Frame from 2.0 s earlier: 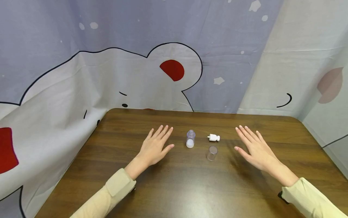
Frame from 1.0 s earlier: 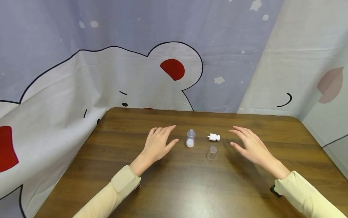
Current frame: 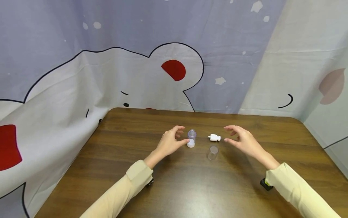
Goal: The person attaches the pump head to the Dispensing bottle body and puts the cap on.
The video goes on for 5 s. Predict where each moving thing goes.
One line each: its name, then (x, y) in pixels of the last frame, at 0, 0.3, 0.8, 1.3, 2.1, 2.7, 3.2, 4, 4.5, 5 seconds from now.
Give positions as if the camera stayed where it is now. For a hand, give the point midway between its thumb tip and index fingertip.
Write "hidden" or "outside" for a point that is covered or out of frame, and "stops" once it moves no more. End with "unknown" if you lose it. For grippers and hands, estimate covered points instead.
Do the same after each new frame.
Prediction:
translucent purple bottle body with white base: (191, 139) (191, 139) (191, 139) (191, 138) (192, 140) (192, 144) (192, 148) stops
left hand: (186, 134) (189, 134) (191, 134) (192, 135) (193, 138) (192, 142) (193, 146) stops
right hand: (223, 134) (222, 133) (219, 133) (218, 132) (218, 133) (217, 134) (216, 135) stops

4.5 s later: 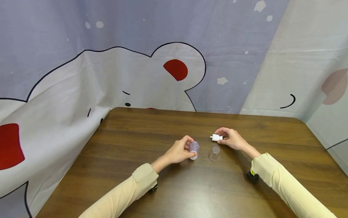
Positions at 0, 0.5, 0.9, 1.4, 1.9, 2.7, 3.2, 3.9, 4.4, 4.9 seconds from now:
white pump head: (217, 138) (218, 137) (220, 137) (220, 136) (219, 137) (212, 137) (205, 137) (199, 140) stops
right hand: (216, 137) (217, 138) (219, 137) (219, 136) (217, 136) (210, 136) (205, 137) (198, 139) stops

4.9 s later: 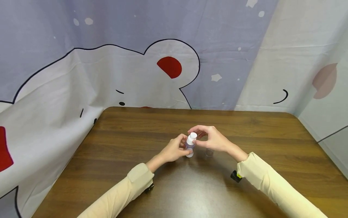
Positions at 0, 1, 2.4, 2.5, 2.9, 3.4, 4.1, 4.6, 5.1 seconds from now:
right hand: (191, 137) (189, 138) (182, 137) (181, 137) (185, 133) (190, 138) (189, 139) (187, 139) (182, 139)

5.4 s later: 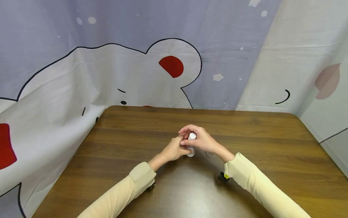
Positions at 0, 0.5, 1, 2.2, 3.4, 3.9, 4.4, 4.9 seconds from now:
right hand: (180, 138) (188, 136) (192, 138) (189, 139) (187, 137) (188, 139) stops

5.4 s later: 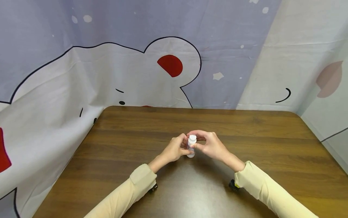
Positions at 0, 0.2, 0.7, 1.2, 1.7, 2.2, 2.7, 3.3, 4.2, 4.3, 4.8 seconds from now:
right hand: (188, 140) (188, 140) (188, 140) (188, 140) (195, 140) (205, 142) (208, 145) stops

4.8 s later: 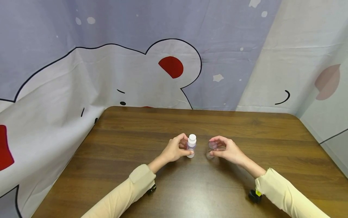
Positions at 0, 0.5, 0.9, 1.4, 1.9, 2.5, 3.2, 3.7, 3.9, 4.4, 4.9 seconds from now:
clear plastic cap: (212, 149) (213, 144) (212, 138) (207, 133) (200, 129) (194, 132) (193, 137) stops
right hand: (209, 146) (209, 141) (209, 135) (205, 129) (199, 124) (193, 129) (191, 135) stops

